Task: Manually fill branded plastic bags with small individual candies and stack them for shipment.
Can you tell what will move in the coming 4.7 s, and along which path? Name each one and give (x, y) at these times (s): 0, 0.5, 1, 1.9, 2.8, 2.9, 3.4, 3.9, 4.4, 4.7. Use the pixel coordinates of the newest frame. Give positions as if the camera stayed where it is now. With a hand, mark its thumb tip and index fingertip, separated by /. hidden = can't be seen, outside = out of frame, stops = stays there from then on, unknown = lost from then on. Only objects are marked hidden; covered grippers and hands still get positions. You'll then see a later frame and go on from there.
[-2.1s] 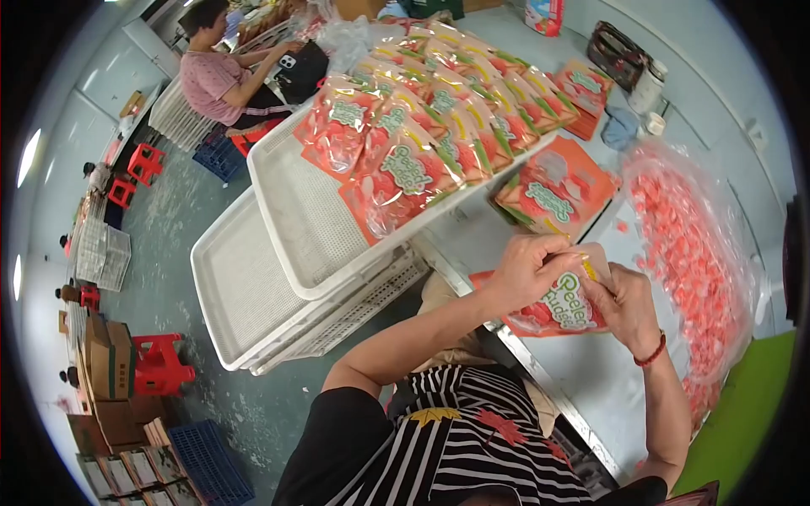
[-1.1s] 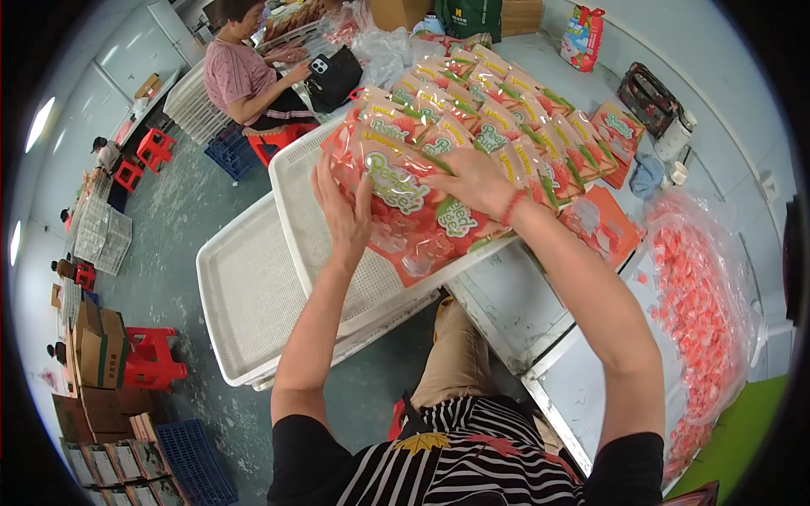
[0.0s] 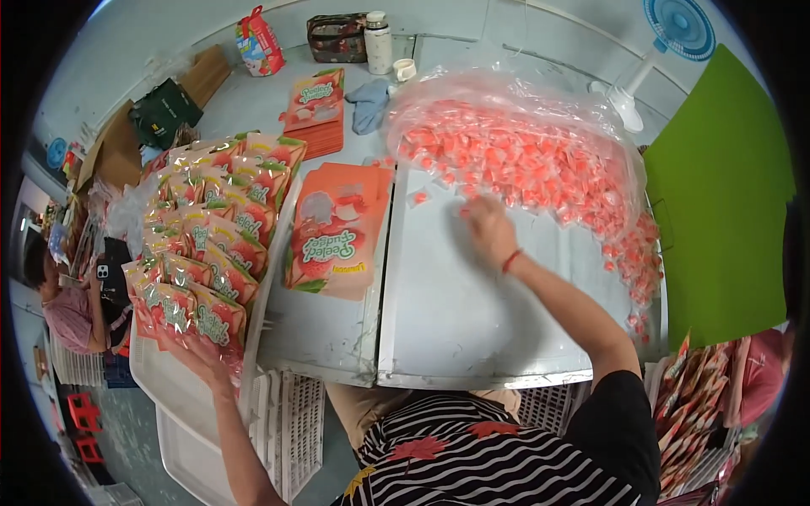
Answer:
orange branded candy pouch: (334, 237) (334, 237) (337, 231) (379, 260) (438, 280) (433, 285) (428, 322) (419, 338) (397, 347) (377, 353)
left hand: (184, 336)/(166, 326) (336, 280)/(325, 245) (323, 278)/(325, 268) (393, 284)/(388, 278) (472, 321)/(481, 295) (481, 321)/(484, 299) (478, 378)/(493, 306) (474, 365)/(474, 309) (439, 363)/(412, 304) (414, 362)/(362, 315)
right hand: (471, 220)/(467, 207) (512, 204)/(516, 180) (508, 234)/(516, 204) (436, 286)/(443, 299) (491, 300)/(482, 302) (487, 298)/(472, 294) (477, 305)/(445, 307) (463, 334)/(439, 323) (472, 218)/(476, 203) (456, 259)/(467, 232)

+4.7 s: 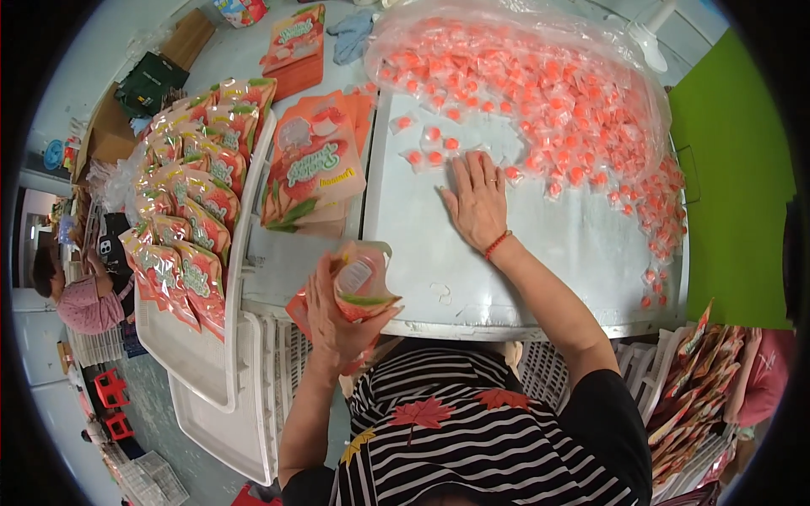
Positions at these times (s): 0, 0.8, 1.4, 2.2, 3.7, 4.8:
orange branded candy pouch: (347, 297) (322, 299) (316, 302) (314, 294) (319, 291) (323, 292)
left hand: (394, 307)/(329, 255) (361, 302)/(294, 256) (355, 308)/(287, 266) (347, 303)/(285, 260) (355, 302)/(298, 257) (360, 298)/(305, 252)
right hand: (449, 189)/(461, 159) (455, 235)/(457, 189) (443, 167)/(443, 151) (388, 172)/(387, 145) (567, 154)/(552, 147) (481, 161)/(473, 146)

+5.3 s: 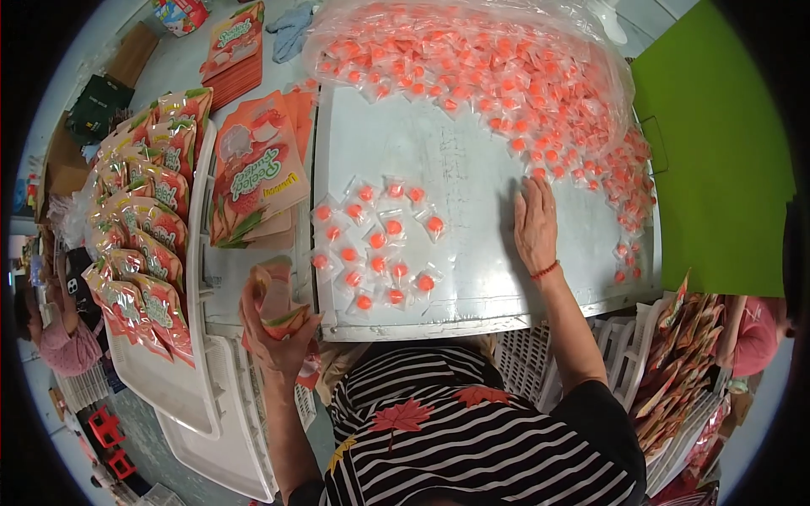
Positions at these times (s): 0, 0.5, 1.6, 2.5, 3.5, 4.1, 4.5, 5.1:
orange branded candy pouch: (278, 316) (290, 313) (305, 278) (311, 278) (312, 271) (309, 278) (276, 291) (290, 281)
handful of wrapped red candies: (402, 209) (378, 215) (365, 214) hidden hidden hidden hidden hidden
handful of wrapped red candies: hidden hidden (365, 319) (365, 319) (365, 319) (365, 319) (366, 285) (369, 237)
left hand: (314, 317)/(248, 281) (334, 315)/(270, 276) (370, 265)/(297, 230) (384, 283)/(342, 235) (377, 268)/(302, 218) (368, 262)/(293, 215) (353, 296)/(203, 299) (351, 291)/(282, 241)
right hand: (520, 197)/(528, 179) (387, 229)/(382, 185) (341, 220)/(346, 214) (368, 276)/(353, 262) (363, 213)/(350, 217) (310, 260)/(305, 250) (384, 297)/(380, 259) (371, 241)/(367, 231)

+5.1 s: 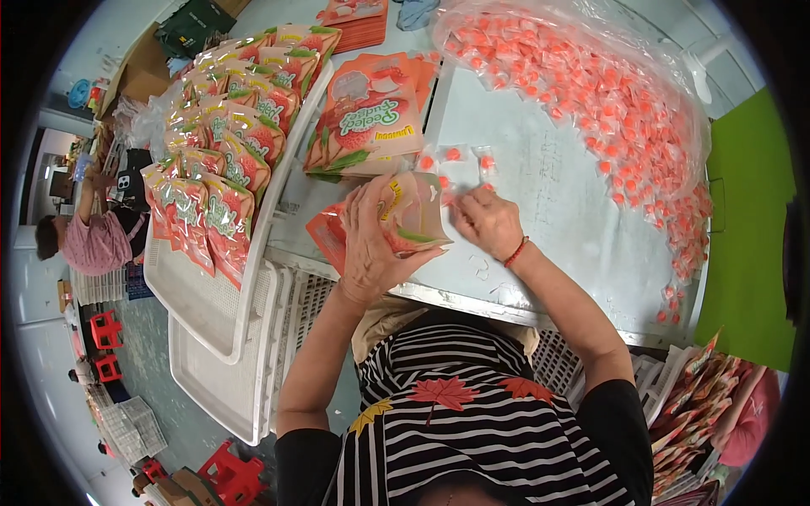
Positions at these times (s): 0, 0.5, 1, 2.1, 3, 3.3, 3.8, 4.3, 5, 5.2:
orange branded candy pouch: (382, 221) (393, 224) (404, 231) (314, 230) (310, 232) (317, 231) (409, 203) (419, 194) (411, 187) (415, 188)
handful of wrapped red candies: (463, 206) (445, 194) hidden hidden hidden hidden hidden hidden hidden hidden
handful of wrapped red candies: hidden hidden hidden (483, 179) (467, 197) (489, 186) (484, 183) (516, 147) (461, 150) (455, 165)
left hand: (433, 250)/(391, 179) (461, 251)/(426, 174) (476, 240)/(417, 165) (346, 235)/(248, 220) (363, 244)/(250, 218) (370, 245)/(254, 214) (468, 242)/(380, 176) (482, 230)/(407, 152) (480, 202)/(409, 145) (480, 204)/(412, 145)
right hand: (459, 212)/(459, 202) (437, 196)/(438, 184) (414, 148)/(423, 162) (411, 168)/(422, 141) (447, 187)/(449, 166) (415, 217)/(412, 199) (458, 195)/(464, 180) (522, 100)/(520, 117) (476, 110)/(466, 126) (467, 130)/(459, 142)

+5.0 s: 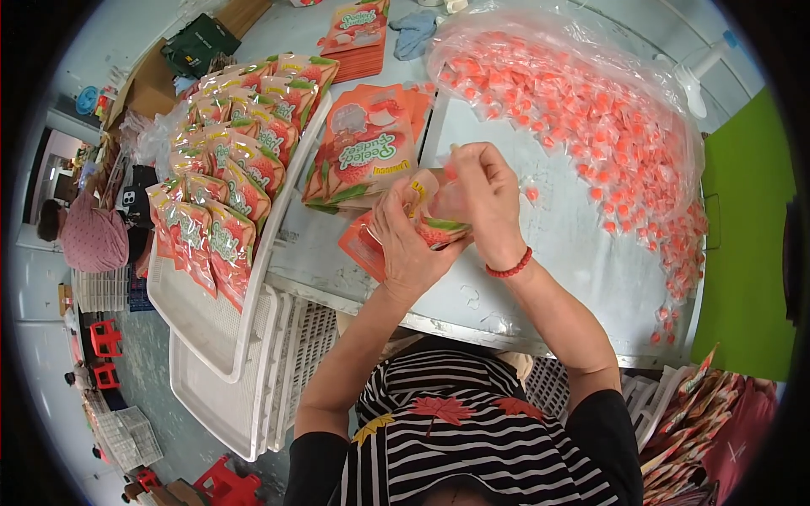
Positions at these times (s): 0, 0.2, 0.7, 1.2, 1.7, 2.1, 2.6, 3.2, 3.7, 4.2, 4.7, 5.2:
orange branded candy pouch: (405, 221) (409, 222) (374, 237) (410, 230) (405, 231) (399, 234) (432, 250) (429, 291) (414, 292) (392, 290) (331, 313) (201, 306)
pair of wrapped red candies: hidden hidden (485, 240) (495, 204) (451, 194) hidden hidden hidden hidden hidden hidden hidden
left hand: (472, 234)/(403, 181) (472, 237)/(406, 182) (415, 247)/(302, 222) (466, 254)/(380, 200) (467, 244)/(402, 196) (469, 243)/(394, 197) (453, 247)/(377, 177) (441, 254)/(452, 248) (393, 243)/(404, 233) (397, 249)/(404, 239) (347, 263)/(351, 252) (236, 283)/(187, 265)
right hand: (464, 149)/(456, 163) (457, 168)/(450, 179) (502, 216)/(518, 188) (478, 196)/(485, 202) (448, 190)/(451, 187) (441, 224)/(446, 210) (459, 251)/(470, 235) (460, 323)/(463, 294) (464, 278)/(474, 253) (428, 270)/(448, 250) (402, 281)/(415, 265) (273, 281)/(285, 264)

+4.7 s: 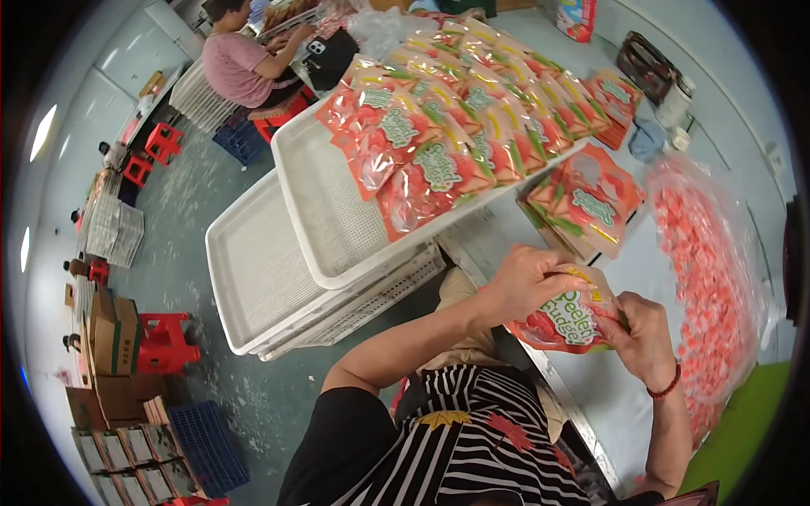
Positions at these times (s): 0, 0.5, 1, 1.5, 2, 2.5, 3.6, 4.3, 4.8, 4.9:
orange branded candy pouch: (567, 314) (472, 217) (344, 141) (344, 116) (387, 103) stops
orange branded candy pouch: (589, 200) (589, 200) (589, 200) (589, 200) (589, 200) (589, 200) (590, 198) (601, 200) (602, 209) (601, 210)
left hand: (577, 282)/(577, 275) (470, 218)/(435, 160) (343, 173)/(347, 165) (363, 128)/(342, 111) (647, 362)/(647, 329) (708, 434)/(698, 465) (561, 227)/(569, 218) (595, 235)/(582, 220) (590, 233)/(600, 219) (593, 242)/(606, 226)
right hand: (598, 323)/(613, 318) (525, 250)/(543, 246) (404, 253)/(398, 228) (519, 325)/(516, 313) (538, 342)/(536, 334) (652, 290)/(657, 281) (670, 310)/(688, 282) (602, 234)/(596, 237) (599, 245)/(608, 244) (594, 252)/(597, 250)

